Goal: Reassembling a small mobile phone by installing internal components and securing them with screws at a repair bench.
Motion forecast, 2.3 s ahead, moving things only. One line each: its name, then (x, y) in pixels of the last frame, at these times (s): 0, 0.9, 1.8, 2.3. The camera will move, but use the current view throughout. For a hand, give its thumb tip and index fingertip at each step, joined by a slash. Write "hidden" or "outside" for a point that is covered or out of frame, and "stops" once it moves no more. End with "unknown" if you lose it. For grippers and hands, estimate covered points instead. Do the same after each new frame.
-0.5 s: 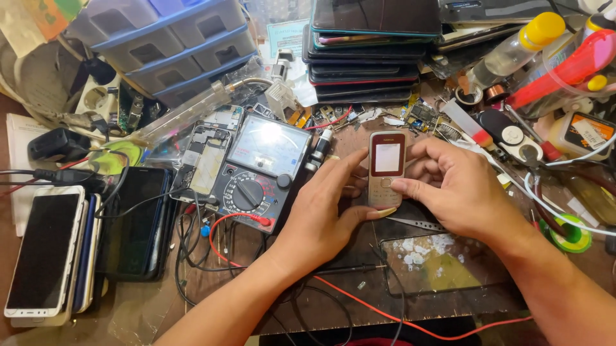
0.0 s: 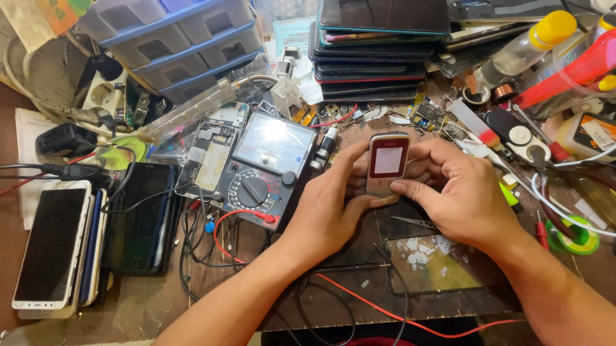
right hand: (394, 188)/(398, 158) (392, 188)/(396, 160) (399, 190)/(393, 163) (410, 171)/(409, 145)

